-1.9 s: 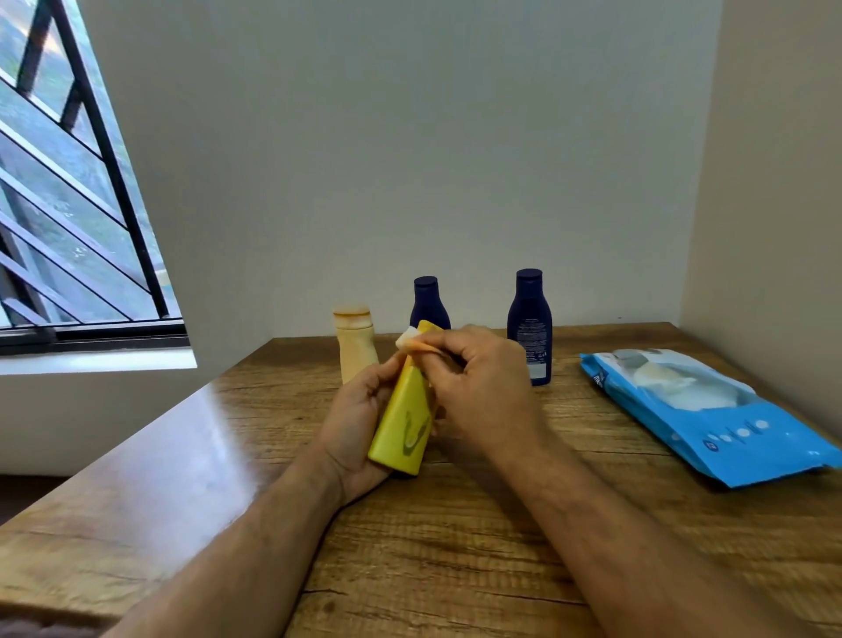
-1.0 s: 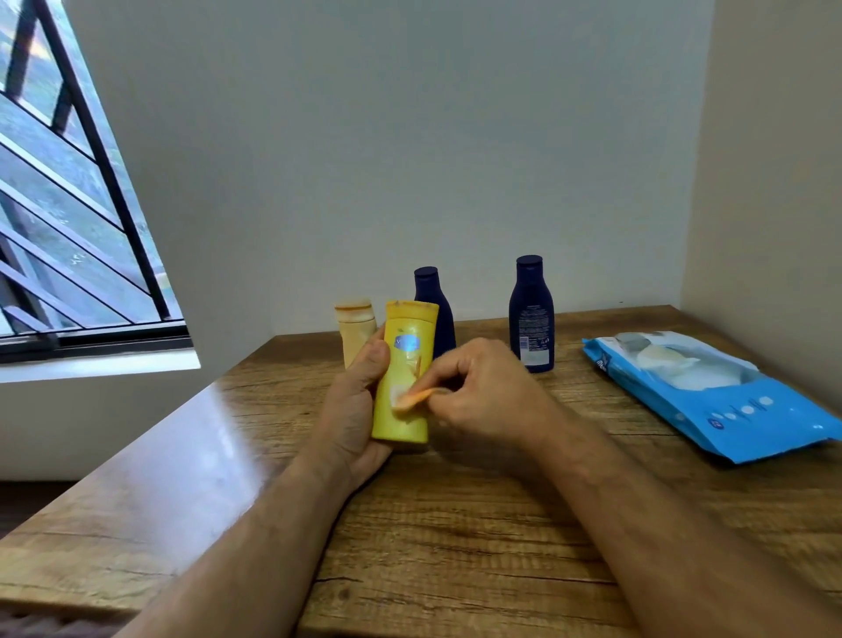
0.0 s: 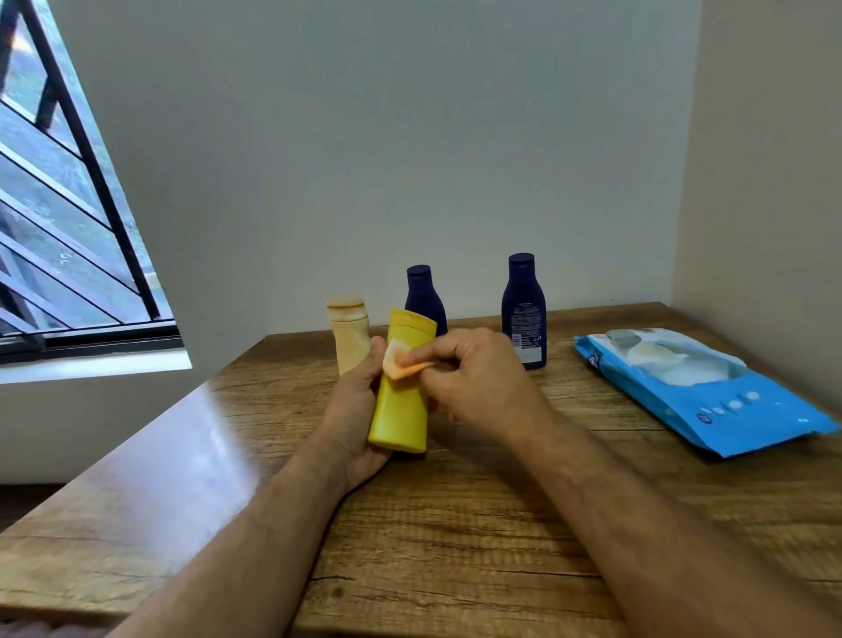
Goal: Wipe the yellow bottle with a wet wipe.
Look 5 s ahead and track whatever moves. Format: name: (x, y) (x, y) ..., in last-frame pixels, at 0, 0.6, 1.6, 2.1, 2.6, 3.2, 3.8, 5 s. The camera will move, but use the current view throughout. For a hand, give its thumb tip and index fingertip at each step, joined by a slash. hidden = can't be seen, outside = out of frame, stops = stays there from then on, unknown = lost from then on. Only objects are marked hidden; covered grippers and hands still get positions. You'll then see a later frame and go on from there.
yellow lotion bottle: (403, 388) (396, 374) (409, 385) (402, 393) (397, 373) (382, 351) (389, 359) (403, 376)
orange-stained wet wipe: (401, 364) (401, 392) (430, 323) (406, 377) (398, 390) (464, 310) (416, 337) (439, 312)
left hand: (383, 337)/(423, 349) (377, 334)/(420, 351) (392, 339)/(427, 359) (391, 341)/(418, 361) (392, 330)/(437, 367) (426, 365)/(377, 321) (405, 368)/(409, 327) (413, 366)/(413, 322)
right hand: (415, 364)/(395, 353) (409, 391)/(393, 382) (430, 329)/(426, 319) (402, 385)/(403, 377) (397, 392)/(395, 390) (460, 297)/(457, 305) (418, 344)/(405, 327) (437, 309)/(430, 297)

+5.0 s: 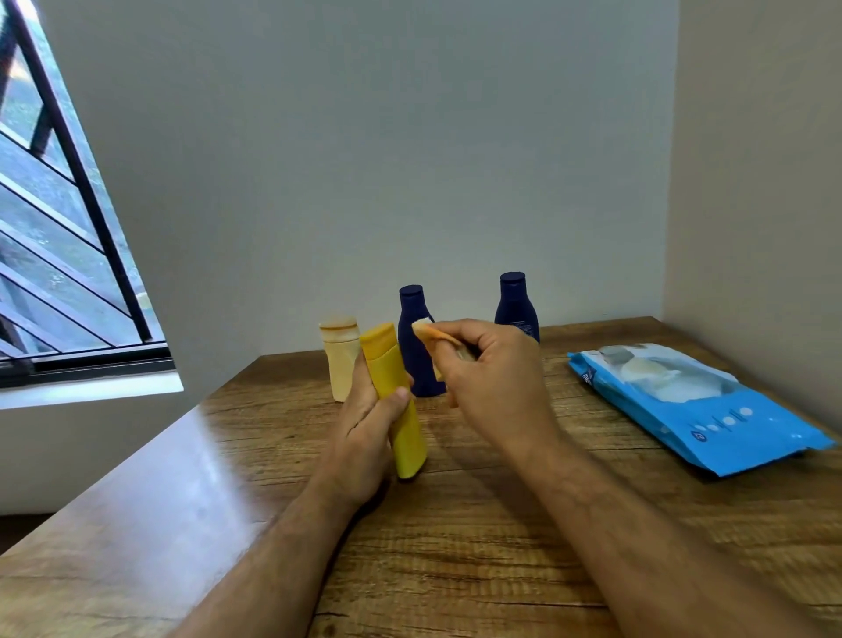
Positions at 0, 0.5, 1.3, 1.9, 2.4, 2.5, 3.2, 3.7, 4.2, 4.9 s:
yellow lotion bottle: (396, 399) (417, 421) (400, 397) (407, 408) (408, 408) (413, 424) (401, 386) (394, 409) (407, 418) (392, 390)
orange-stained wet wipe: (432, 333) (400, 356) (417, 351) (386, 360) (396, 355) (391, 350) (424, 338) (426, 340) (406, 348) (420, 348)
left hand: (406, 389)/(405, 344) (420, 399)/(431, 367) (417, 389)/(406, 343) (414, 394)/(420, 373) (419, 395)/(415, 352) (422, 405)/(422, 355) (409, 373)/(403, 339) (412, 393)/(405, 349) (402, 399)/(434, 364) (368, 362)/(388, 345)
right hand: (429, 331)/(422, 318) (411, 357)/(396, 337) (420, 351)/(408, 330) (398, 364)/(382, 340) (397, 359)/(390, 336) (394, 353)/(388, 331) (424, 337)/(422, 321) (424, 338)/(416, 333) (412, 350)/(399, 333) (414, 348)/(410, 344)

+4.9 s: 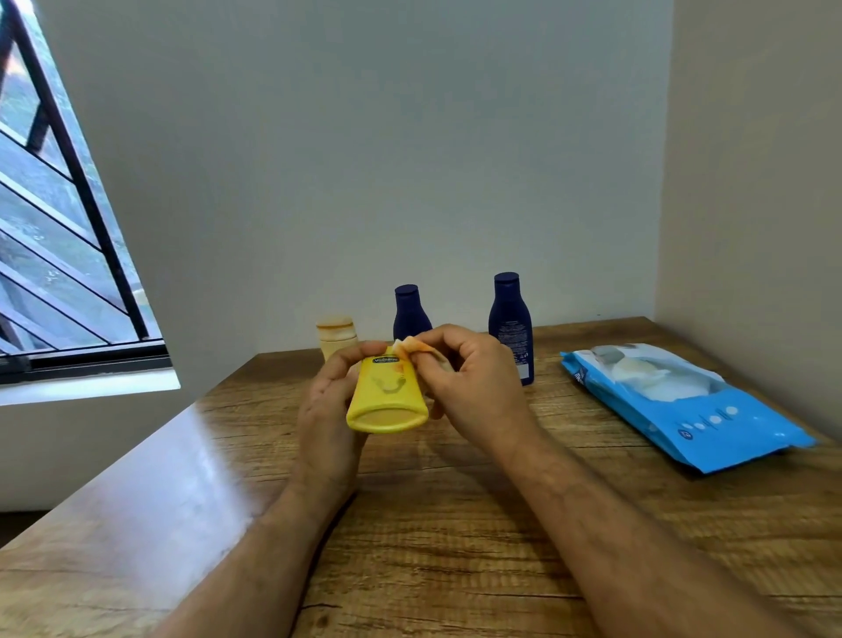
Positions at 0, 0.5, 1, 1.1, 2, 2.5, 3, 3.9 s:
yellow lotion bottle: (387, 388) (373, 371) (381, 383) (379, 381) (377, 384) (370, 378) (375, 379) (376, 375)
orange-stained wet wipe: (414, 347) (411, 356) (424, 346) (417, 343) (404, 377) (399, 357) (407, 358) (406, 345)
left hand: (364, 360)/(383, 344) (421, 383)/(391, 366) (372, 415)/(394, 377) (368, 415)/(386, 380) (376, 419)/(389, 379) (367, 411)/(378, 375) (372, 413)/(382, 379) (377, 410)/(379, 375)
right hand: (409, 347)/(404, 343) (405, 358)/(391, 353) (419, 342)/(413, 346) (415, 349)/(409, 350) (396, 379)/(395, 381) (398, 364)/(388, 352) (411, 361)/(396, 349) (409, 355)/(396, 338)

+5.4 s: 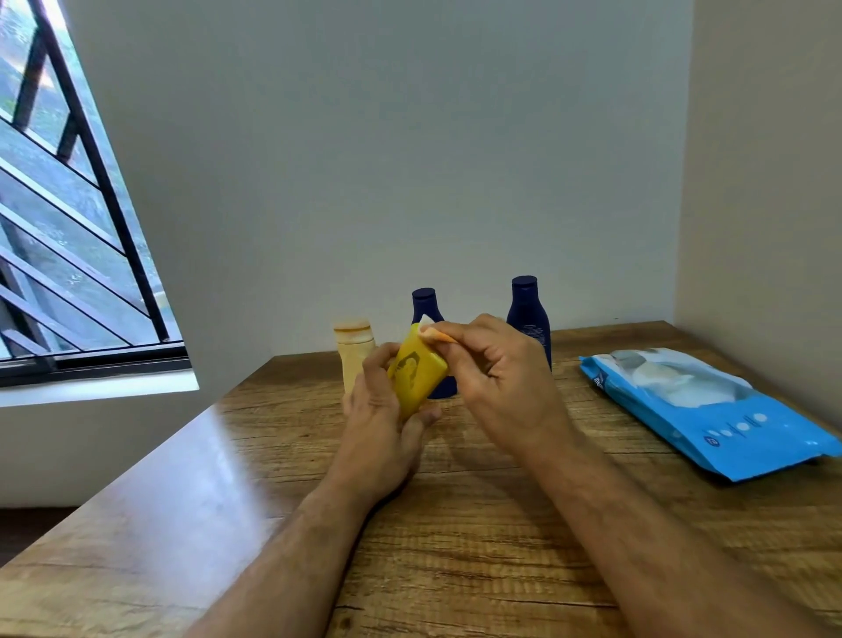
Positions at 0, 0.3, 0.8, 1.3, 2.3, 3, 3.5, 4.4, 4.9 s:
yellow lotion bottle: (413, 374) (408, 367) (416, 372) (418, 369) (441, 374) (402, 380) (401, 377) (425, 369) (416, 375)
orange-stained wet wipe: (434, 332) (440, 326) (434, 328) (450, 324) (502, 331) (428, 363) (435, 373) (452, 355) (452, 340)
left hand: (442, 402)/(401, 342) (444, 391)/(401, 332) (441, 400)/(415, 342) (440, 399)/(407, 332) (448, 412)/(392, 352) (438, 381)/(400, 325) (424, 402)/(405, 336) (436, 402)/(422, 320) (434, 401)/(404, 314)
right hand: (442, 336)/(425, 321) (453, 329)/(435, 312) (446, 334)/(429, 317) (455, 327)/(443, 308) (491, 327)/(496, 333) (419, 371)/(409, 365) (420, 372)/(413, 373) (441, 343)/(439, 348) (452, 342)/(439, 324)

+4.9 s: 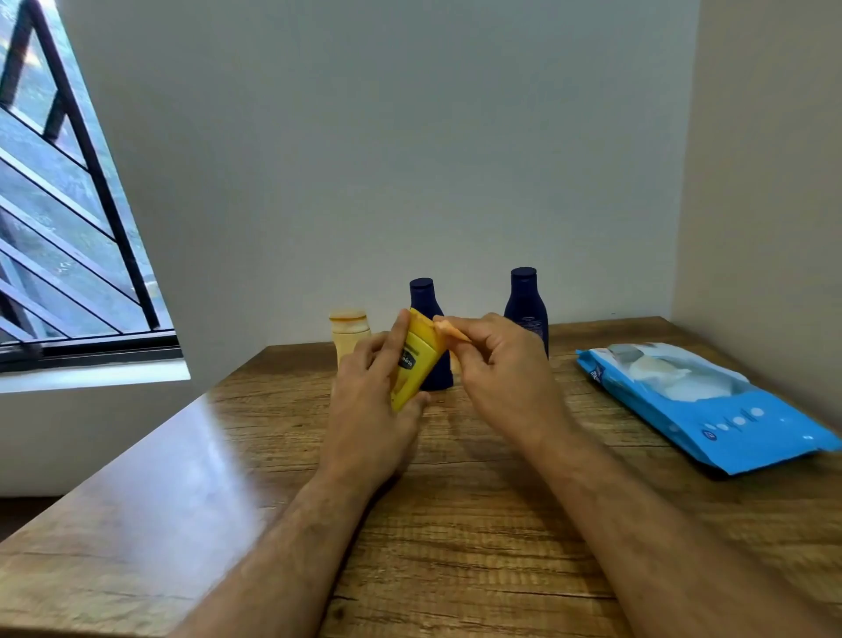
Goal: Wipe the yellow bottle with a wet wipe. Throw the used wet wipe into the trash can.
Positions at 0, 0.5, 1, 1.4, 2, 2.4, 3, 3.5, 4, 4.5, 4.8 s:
yellow lotion bottle: (413, 364) (412, 365) (391, 371) (345, 367) (295, 361) (273, 355) (273, 354) (269, 352) (269, 352) (269, 352) hidden
orange-stained wet wipe: (450, 330) (443, 334) (431, 355) (417, 376) (358, 368) (350, 381) (349, 382) (336, 378) (75, 498) outside outside
left hand: (431, 392)/(402, 303) (420, 392)/(414, 317) (438, 385)/(384, 351) (380, 377)/(314, 353) (341, 382)/(286, 374) (313, 379)/(270, 373) (315, 384)/(268, 378) (303, 411)/(265, 405) (22, 508)/outside outside outside
right hand: (450, 332)/(437, 314) (446, 333)/(431, 329) (433, 357)/(416, 352) (423, 377)/(408, 370) (360, 367)/(350, 367) (349, 381)/(345, 374) (348, 383)/(345, 371) (336, 382)/(335, 366) (82, 495)/(89, 493) outside outside

